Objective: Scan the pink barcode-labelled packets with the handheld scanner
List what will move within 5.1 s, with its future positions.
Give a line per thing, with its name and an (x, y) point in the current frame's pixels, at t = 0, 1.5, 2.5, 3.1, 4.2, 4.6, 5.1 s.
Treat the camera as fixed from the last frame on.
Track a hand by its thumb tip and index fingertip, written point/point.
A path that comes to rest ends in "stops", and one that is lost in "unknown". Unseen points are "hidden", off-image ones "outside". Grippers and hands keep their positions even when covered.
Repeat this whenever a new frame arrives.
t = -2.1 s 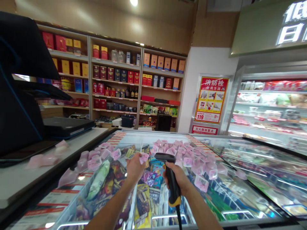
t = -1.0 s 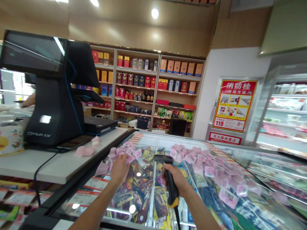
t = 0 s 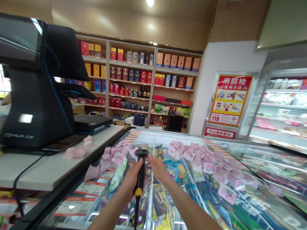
black and yellow handheld barcode scanner: (141, 172) (135, 184) (140, 187) (102, 184) (127, 181) (147, 181) (151, 184)
pink barcode-labelled packet: (172, 151) (171, 154) (171, 154) (162, 153) (145, 150) stops
pink barcode-labelled packet: hidden hidden hidden hidden (186, 146) (184, 154) (183, 156)
left hand: (143, 160)/(146, 166) (141, 172)/(143, 183) (147, 170)/(150, 182) (115, 167)/(115, 175) (136, 168)/(136, 179) (156, 162)/(158, 172) (158, 163)/(163, 173)
right hand: (151, 155)/(150, 156) (174, 153)/(173, 156) (173, 154)/(174, 157) (163, 154)/(164, 154) (179, 152)/(178, 149) (183, 154)/(181, 153) (183, 154)/(181, 153)

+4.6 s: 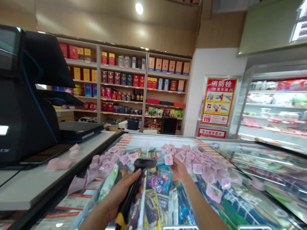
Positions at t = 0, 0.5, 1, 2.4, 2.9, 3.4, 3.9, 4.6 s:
black and yellow handheld barcode scanner: (133, 190) (136, 192) (105, 192) (125, 193) (130, 194) (115, 193) (98, 194) (123, 189)
pink barcode-labelled packet: (168, 159) (168, 161) (154, 161) (128, 157) (128, 157) hidden hidden hidden
pink barcode-labelled packet: hidden hidden hidden (169, 157) (166, 159) (159, 161) (136, 161) hidden
left hand: (142, 169)/(144, 178) (144, 170)/(150, 179) (117, 171)/(118, 183) (133, 172)/(137, 181) (139, 174)/(144, 186) (125, 171)/(128, 181) (110, 175)/(112, 185) (131, 171)/(133, 185)
right hand: (173, 158)/(171, 156) (173, 158)/(172, 156) (159, 158)/(158, 155) (173, 162)/(173, 151) (169, 164)/(170, 152) (160, 165)/(162, 154) (137, 165)/(138, 157) (182, 155)/(181, 155)

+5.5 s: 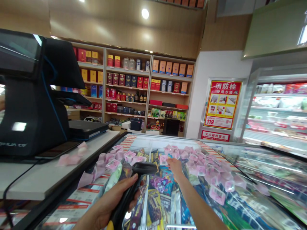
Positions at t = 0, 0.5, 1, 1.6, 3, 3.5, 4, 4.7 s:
black and yellow handheld barcode scanner: (129, 194) (110, 189) (112, 192) (136, 196) (125, 192) (106, 187) (117, 187) (132, 187)
pink barcode-labelled packet: (163, 160) (151, 159) (141, 156) (141, 156) (141, 156) (141, 156) hidden hidden
pink barcode-labelled packet: hidden hidden hidden (191, 167) (165, 163) hidden hidden hidden
left hand: (138, 174)/(142, 185) (121, 169)/(125, 177) (121, 172)/(124, 182) (145, 173)/(150, 183) (133, 172)/(137, 182) (117, 169)/(121, 177) unknown
right hand: (167, 160)/(167, 162) (156, 160)/(155, 162) unknown

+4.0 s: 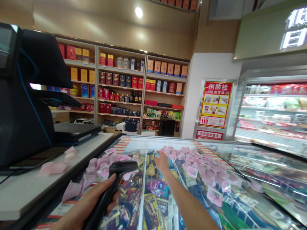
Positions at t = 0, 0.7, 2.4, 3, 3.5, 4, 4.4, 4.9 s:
black and yellow handheld barcode scanner: (108, 198) (125, 197) (100, 197) (125, 201) (128, 201) (123, 201) (95, 202) (105, 202)
pink barcode-labelled packet: hidden (170, 162) hidden (140, 158) (140, 158) (140, 158) hidden hidden
pink barcode-labelled packet: hidden hidden hidden (191, 170) (171, 163) (161, 163) (145, 164) (138, 158)
right hand: (156, 158)/(155, 152) (172, 159)/(171, 159) unknown

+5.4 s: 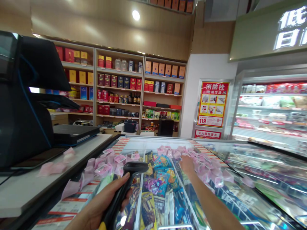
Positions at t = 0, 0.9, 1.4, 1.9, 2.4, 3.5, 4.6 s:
black and yellow handheld barcode scanner: (122, 194) (117, 200) (99, 196) (98, 191) (119, 192) (119, 197) (106, 184)
pink barcode-labelled packet: hidden (181, 163) (181, 163) (181, 163) hidden (158, 165) (135, 160)
left hand: (129, 175)/(134, 184) (127, 175)/(133, 186) (111, 174)/(115, 183) (109, 175)/(112, 184) (128, 174)/(132, 181) (127, 174)/(135, 183) (114, 164)/(120, 171)
right hand: (181, 162)/(180, 157) (163, 157)/(161, 158) unknown

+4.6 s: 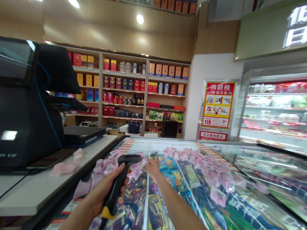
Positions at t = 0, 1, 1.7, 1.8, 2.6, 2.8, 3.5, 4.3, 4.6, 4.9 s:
black and yellow handheld barcode scanner: (118, 185) (130, 173) (134, 182) (133, 185) (121, 189) (123, 192) (139, 197) (132, 193) (133, 191) (124, 191)
pink barcode-labelled packet: hidden (165, 152) (165, 159) (165, 159) (150, 164) (148, 165) hidden hidden hidden hidden
pink barcode-labelled packet: (218, 196) (218, 196) (218, 196) (218, 196) (218, 196) (218, 196) (207, 190) (165, 165) (164, 165) hidden
left hand: (125, 166)/(129, 172) (135, 160)/(139, 168) (139, 166)/(144, 175) (139, 167)/(144, 177) (129, 170)/(134, 177) (130, 172)/(136, 179) (148, 177)/(153, 184) (138, 172)/(145, 180) (138, 173)/(144, 182) (132, 170)/(137, 177)
right hand: (145, 163)/(143, 163) (163, 153)/(168, 151) (168, 163)/(167, 158) (167, 164)/(166, 158) (151, 167)/(151, 162) (149, 170)/(151, 160) (207, 193)/(203, 183) (166, 169)/(164, 164) (166, 168)/(163, 163) unknown

